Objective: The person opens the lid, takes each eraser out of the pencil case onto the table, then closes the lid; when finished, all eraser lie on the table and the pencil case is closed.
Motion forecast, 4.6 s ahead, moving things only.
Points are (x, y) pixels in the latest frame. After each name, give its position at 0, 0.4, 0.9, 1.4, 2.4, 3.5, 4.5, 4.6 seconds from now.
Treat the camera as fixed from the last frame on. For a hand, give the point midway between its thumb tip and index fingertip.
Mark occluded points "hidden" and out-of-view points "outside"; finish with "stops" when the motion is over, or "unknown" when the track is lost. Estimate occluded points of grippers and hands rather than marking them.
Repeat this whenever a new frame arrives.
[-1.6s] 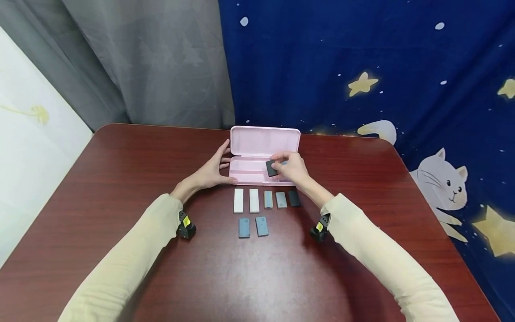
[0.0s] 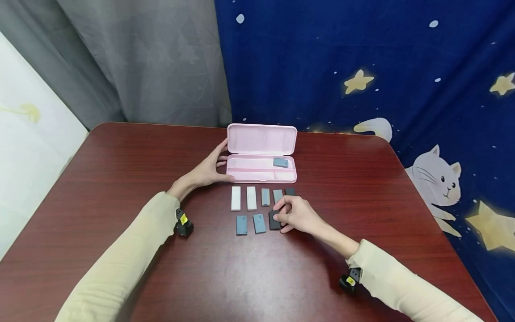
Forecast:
blue-gray eraser: (281, 163) (281, 163) (281, 163) (281, 163) (278, 163) (276, 159) (287, 169) (288, 174)
right hand: (269, 216) (270, 216) (271, 211) (280, 165) (275, 163) (272, 157) (283, 165) (283, 170)

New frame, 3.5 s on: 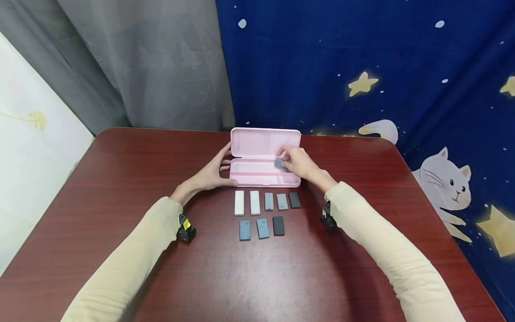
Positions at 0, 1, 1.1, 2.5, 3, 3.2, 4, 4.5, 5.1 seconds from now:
blue-gray eraser: (279, 163) (291, 172) (292, 177) (292, 224) stops
right hand: (275, 160) (286, 169) (287, 174) (288, 219) (288, 219) (289, 219) (297, 170) (292, 157) (290, 156)

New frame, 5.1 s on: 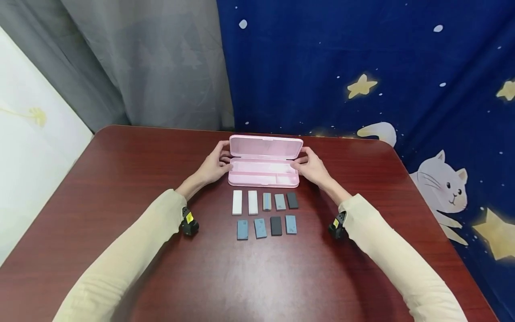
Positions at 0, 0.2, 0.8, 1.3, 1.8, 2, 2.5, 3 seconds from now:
pink pencil case lid: (266, 148) (266, 150) (264, 164) (263, 169) (262, 170) (262, 169) (263, 168) hidden
left hand: (228, 154) (229, 156) (231, 161) (238, 165) (251, 173) stops
right hand: (289, 157) (289, 157) (287, 163) (273, 172) (262, 173) stops

